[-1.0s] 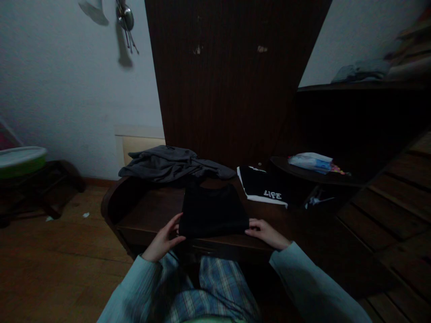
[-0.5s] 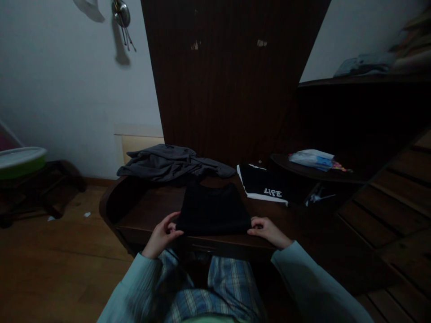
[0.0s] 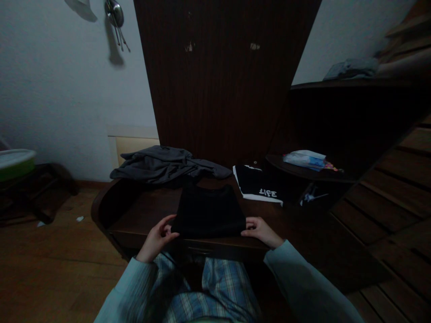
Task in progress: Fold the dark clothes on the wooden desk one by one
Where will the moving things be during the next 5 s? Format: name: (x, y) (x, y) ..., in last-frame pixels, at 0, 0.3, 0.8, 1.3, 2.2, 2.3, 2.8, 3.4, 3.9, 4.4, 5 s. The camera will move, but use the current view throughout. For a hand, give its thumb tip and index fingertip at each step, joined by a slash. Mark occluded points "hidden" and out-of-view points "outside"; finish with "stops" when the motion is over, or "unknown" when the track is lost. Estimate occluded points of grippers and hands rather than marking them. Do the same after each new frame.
left hand: (179, 233)/(176, 216) (179, 233)/(176, 216) (180, 233)/(177, 216) (180, 233)/(176, 217) (178, 226)/(177, 217) (176, 224)/(176, 217) (175, 225)/(174, 218) (181, 216)/(177, 223) (180, 213)/(176, 222) (185, 190)/(181, 195) (181, 191)/(179, 187)
right hand: (240, 235)/(241, 231) (239, 232)/(244, 228) (241, 234)/(243, 225) (243, 228)/(239, 222) (243, 224)/(245, 225) (243, 226)/(245, 225) (243, 224)/(249, 223) (238, 219)/(241, 223) (237, 211)/(243, 217) (231, 194)/(228, 193) (229, 197)/(227, 191)

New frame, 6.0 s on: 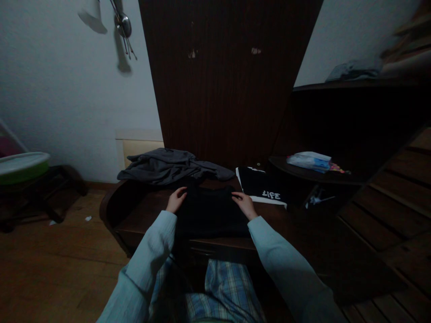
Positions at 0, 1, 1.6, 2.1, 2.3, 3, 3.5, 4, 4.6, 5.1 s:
left hand: (186, 194)/(187, 188) (184, 205)/(183, 196) (185, 208)/(186, 204) (184, 209)/(185, 205) (182, 209)/(185, 209) (187, 214)/(190, 209) (186, 219)/(186, 208) (185, 236)/(186, 217) (180, 222)/(178, 212) (191, 214)/(187, 201)
right hand: (233, 198)/(230, 195) (237, 209)/(233, 205) (237, 209)/(234, 204) (237, 210)/(234, 208) (238, 210)/(234, 207) (243, 213)/(242, 206) (246, 219)/(243, 211) (247, 227)/(243, 219) (254, 218)/(254, 213) (236, 206)/(238, 201)

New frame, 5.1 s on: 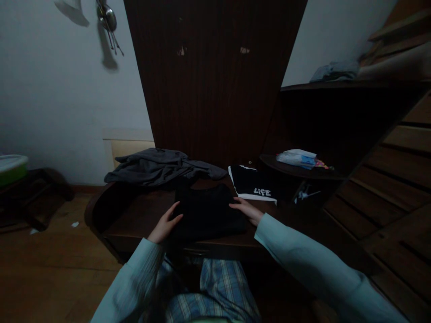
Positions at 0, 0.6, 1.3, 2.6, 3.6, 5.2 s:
folded plain black shirt: (207, 213) (202, 218) (200, 217) (259, 175) (252, 182) (251, 182)
left hand: (184, 215)/(179, 202) (171, 214)/(164, 203) (177, 215)/(180, 203) (241, 177)/(244, 163) (242, 201)/(244, 189) (180, 196)/(177, 191)
right hand: (228, 205)/(230, 199) (230, 200)/(223, 201) (221, 212)/(217, 203) (278, 172)/(274, 164) (262, 179)/(266, 179) (208, 171)/(208, 167)

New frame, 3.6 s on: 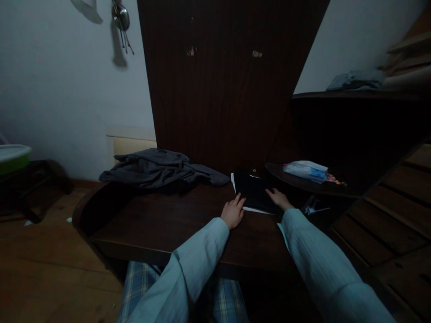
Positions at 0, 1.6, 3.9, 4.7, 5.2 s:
dark gray shirt: (158, 170) (154, 170) (189, 203) (199, 242) (193, 249)
left hand: (244, 212)/(247, 199) (178, 200)/(176, 194) unknown
right hand: (267, 190)/(271, 189) (210, 176)/(211, 172) (225, 211)/(231, 211) (210, 229)/(215, 225) (203, 231)/(210, 230)

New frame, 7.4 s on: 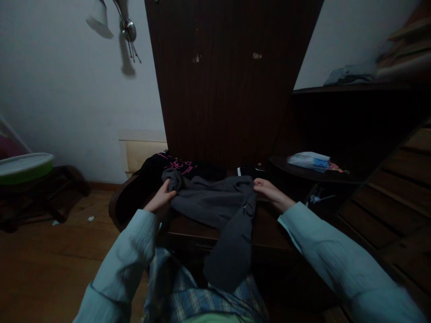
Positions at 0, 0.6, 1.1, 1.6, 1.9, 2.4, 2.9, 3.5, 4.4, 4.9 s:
dark gray shirt: (215, 209) (216, 213) (215, 225) (213, 231) (211, 233) (212, 234) (216, 239) (214, 235) (218, 230) (219, 231)
left hand: (178, 192)/(175, 180) (200, 211)/(195, 201) (166, 203)/(164, 203) (162, 203)/(161, 198) (157, 206)/(154, 200) (183, 209)/(186, 202) (187, 195)/(187, 195) (189, 212)/(184, 208) (195, 210)/(195, 207) (197, 175)/(192, 174)
right hand: (251, 190)/(255, 189) (229, 223)/(225, 220) (258, 211)/(267, 220) (260, 230)/(260, 227) (265, 216)/(268, 218) (238, 207)/(236, 204) (230, 192)/(230, 188) (228, 188)/(228, 187) (234, 172)/(233, 172) (233, 195)/(234, 195)

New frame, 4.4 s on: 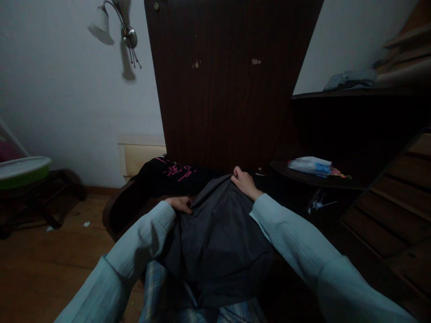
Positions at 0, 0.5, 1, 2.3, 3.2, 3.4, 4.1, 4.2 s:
dark gray shirt: (218, 239) (218, 240) (218, 241) (215, 235) (212, 237) stops
left hand: (193, 217)/(194, 214) (195, 180)/(190, 179) (182, 206)/(175, 206) (182, 190)/(183, 189) (202, 202)/(202, 195) (201, 209)/(200, 200) (199, 202)/(193, 196) (201, 201)/(193, 196)
right hand: (233, 177)/(233, 177) (233, 201)/(233, 201) (247, 194)/(248, 196) (240, 188)/(235, 187) (212, 208)/(212, 198) (212, 210)/(210, 200) (208, 206)/(208, 197) (208, 205)/(209, 197)

